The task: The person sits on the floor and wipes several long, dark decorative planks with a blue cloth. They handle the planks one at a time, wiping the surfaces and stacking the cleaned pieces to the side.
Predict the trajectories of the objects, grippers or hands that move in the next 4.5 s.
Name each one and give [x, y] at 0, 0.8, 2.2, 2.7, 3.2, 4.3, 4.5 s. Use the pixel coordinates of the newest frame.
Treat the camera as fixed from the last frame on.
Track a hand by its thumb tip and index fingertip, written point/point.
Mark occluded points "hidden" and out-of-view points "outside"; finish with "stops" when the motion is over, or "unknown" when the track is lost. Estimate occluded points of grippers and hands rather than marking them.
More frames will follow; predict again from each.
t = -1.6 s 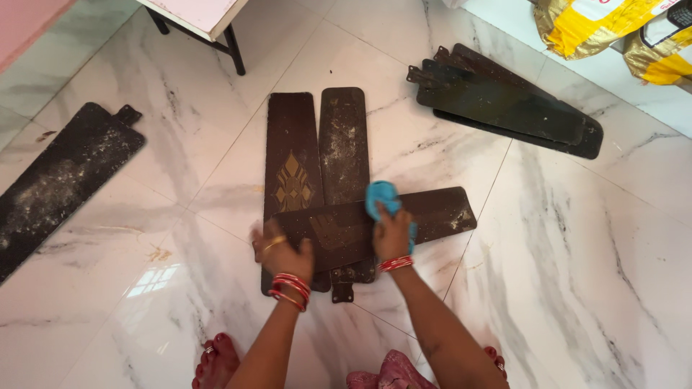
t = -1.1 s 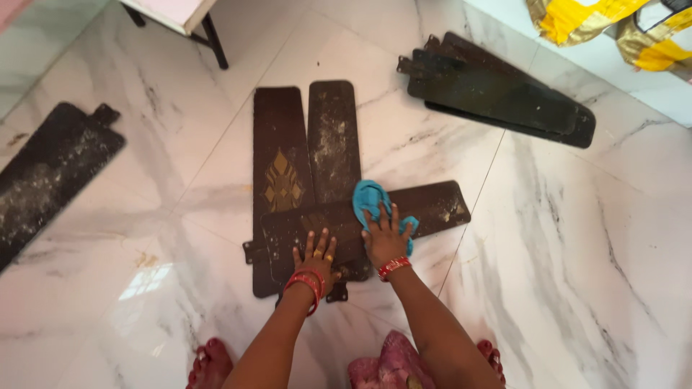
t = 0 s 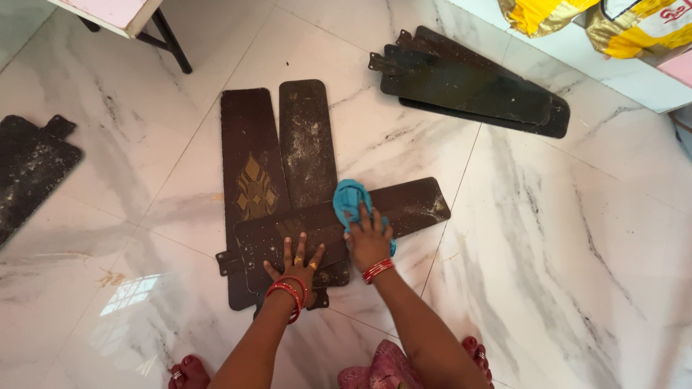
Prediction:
blue cloth: [354, 206] [403, 183] [427, 181] [405, 192] [355, 204] [350, 218] [343, 221]
left hand: [301, 298]/[323, 246] [310, 302]/[327, 249] [307, 301]/[326, 248] [305, 301]/[327, 248] [302, 301]/[329, 249] [248, 283]/[237, 244] [246, 274]/[239, 245]
right hand: [347, 236]/[348, 213] [400, 210]/[399, 186] [423, 206]/[418, 185] [403, 211]/[415, 189] [366, 225]/[362, 196] [348, 268]/[335, 229] [348, 266]/[329, 234]

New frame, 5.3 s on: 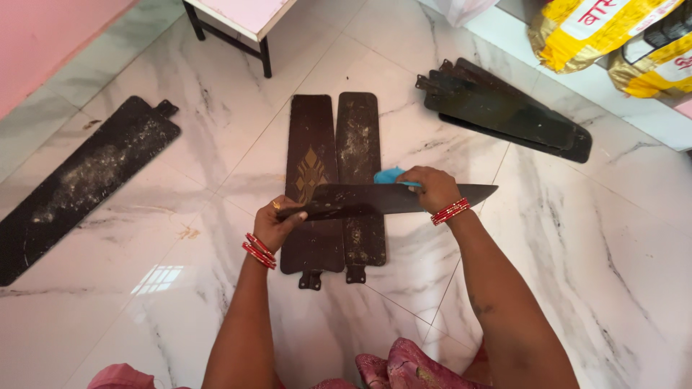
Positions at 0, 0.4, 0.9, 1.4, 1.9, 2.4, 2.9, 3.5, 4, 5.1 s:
blue cloth: [393, 177] [405, 170] [365, 186] [377, 174] [413, 187] [404, 183] [400, 191] [358, 178] [429, 196] [449, 201]
dark brown fan blade plank: [378, 199] [377, 203] [389, 207] [390, 203] [383, 201] [372, 197] [356, 197] stops
left hand: [305, 213]/[303, 208] [308, 192]/[311, 186] [304, 202]/[319, 194] [297, 198]/[323, 190] [303, 193]/[306, 178] [344, 224]/[355, 232] [323, 210]/[327, 202] [329, 210]/[334, 208] [327, 209]/[330, 205] [328, 208]/[321, 199]
right hand: [416, 187]/[399, 179] [401, 181]/[404, 162] [361, 201]/[364, 179] [376, 188]/[382, 166] [399, 198]/[405, 180] [392, 194]/[399, 176] [389, 204]/[396, 185] [363, 203]/[364, 180] [418, 210]/[423, 193] [439, 212]/[443, 196]

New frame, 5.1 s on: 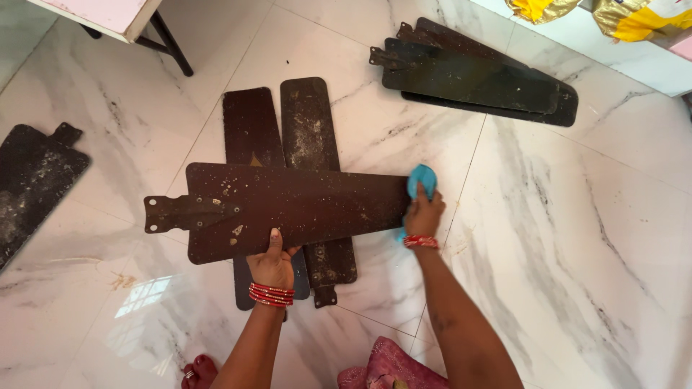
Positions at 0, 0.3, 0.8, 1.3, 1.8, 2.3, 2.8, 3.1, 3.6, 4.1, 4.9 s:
blue cloth: [421, 185] [390, 195] [337, 181] [421, 186] [382, 186] [424, 201] [309, 184] [283, 187] [408, 192] [404, 192] [394, 203]
dark brown fan blade plank: [301, 207] [299, 208] [302, 206] [297, 207] [289, 207] [264, 189] [287, 207] [299, 207] [294, 212] [265, 198] [257, 178]
left hand: [275, 229]/[266, 218] [273, 229]/[267, 217] [276, 229]/[270, 216] [275, 230]/[269, 216] [257, 230]/[256, 216] [205, 219]/[211, 206] [260, 227]/[268, 225] [274, 234]/[280, 235] [270, 236]/[263, 222] [236, 223]/[237, 215] [201, 216]/[190, 202]
right hand: [411, 198]/[414, 180] [384, 211]/[386, 191] [348, 203]/[342, 181] [411, 197]/[415, 175] [373, 211]/[378, 187] [429, 201]/[432, 182] [314, 210]/[310, 184] [286, 215]/[278, 192] [397, 204]/[402, 184] [404, 197]/[411, 173] [394, 209]/[393, 189]

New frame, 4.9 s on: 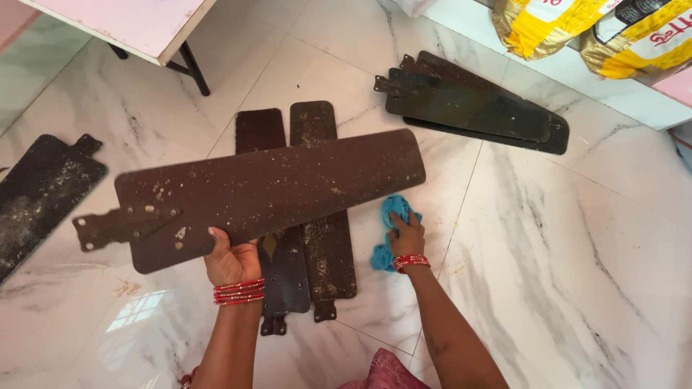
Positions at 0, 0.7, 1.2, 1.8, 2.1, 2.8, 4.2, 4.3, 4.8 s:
blue cloth: [394, 225] [398, 227] [398, 227] [398, 227] [398, 227] [392, 220] [341, 279] [348, 270] [349, 276]
dark brown fan blade plank: [268, 192] [350, 192] [449, 136] [472, 106] [477, 96] [470, 101] stops
left hand: [213, 225]/[203, 213] [302, 214]/[310, 211] [339, 203]/[350, 190] [344, 203]/[357, 195] [342, 204]/[355, 197] [328, 244]/[334, 240] [313, 262]/[325, 247] [297, 262]/[302, 256] [316, 294]/[310, 290]
right hand: [393, 231]/[393, 211] [365, 210]/[366, 202] [446, 149]/[448, 148] [476, 113]/[476, 114] [484, 107]/[480, 106] [385, 241]/[390, 212] [339, 291]/[338, 258] [347, 276]/[354, 245] [346, 278]/[357, 258]

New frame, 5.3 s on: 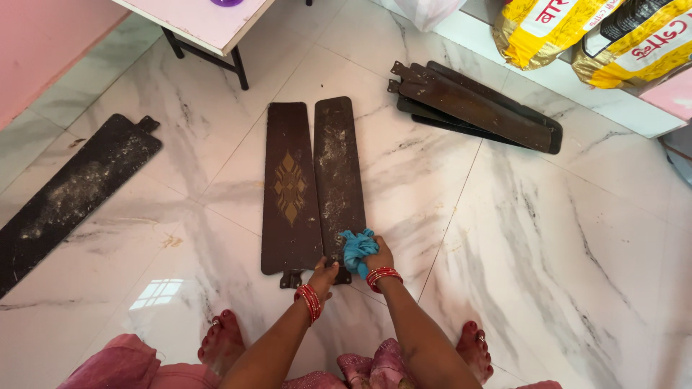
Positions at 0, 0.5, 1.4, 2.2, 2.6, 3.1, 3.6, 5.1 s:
blue cloth: [358, 249] [375, 243] [388, 233] [346, 232] [293, 223] [270, 225] [234, 202] [312, 206]
dusty dark fan blade plank: [339, 176] [347, 179] [337, 193] [324, 195] [326, 184] [332, 191] [339, 204] [332, 207]
left hand: [337, 263]/[323, 259] [335, 262]/[336, 264] [281, 246]/[282, 241] [232, 226]/[247, 224] [231, 207]/[242, 203] [228, 191]/[239, 195] [230, 193]/[246, 186] [224, 202]/[233, 217]
right hand: [363, 258]/[368, 239] [382, 246]/[388, 234] [389, 235]/[398, 228] [356, 233]/[364, 202] [302, 234]/[310, 202] [291, 247]/[276, 219] [251, 229]/[246, 191] [321, 216]/[320, 201]

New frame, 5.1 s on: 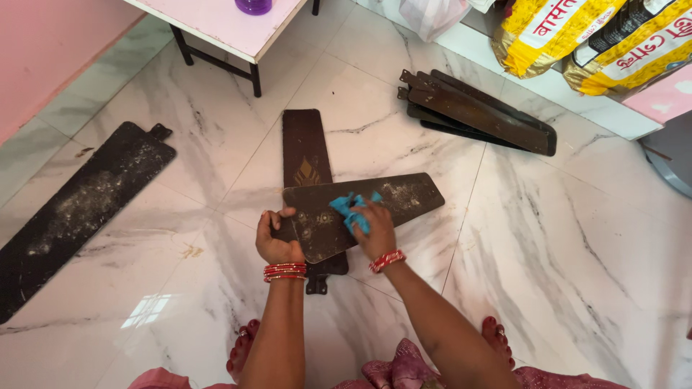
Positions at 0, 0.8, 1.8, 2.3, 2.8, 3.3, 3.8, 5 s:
blue cloth: [354, 212] [377, 198] [372, 198] [335, 192] [301, 214] [364, 208] [322, 211] [342, 201]
left hand: [264, 212]/[274, 226] [259, 216]/[269, 231] [253, 216]/[270, 228] [256, 214]/[274, 229] [259, 216]/[273, 228] [256, 220]/[270, 234] stops
right hand: [354, 221]/[353, 207] [369, 205]/[371, 187] [365, 212]/[368, 187] [332, 207]/[334, 185] [303, 233]/[304, 203] [362, 219]/[363, 198] [316, 223]/[325, 192] [340, 214]/[347, 193]

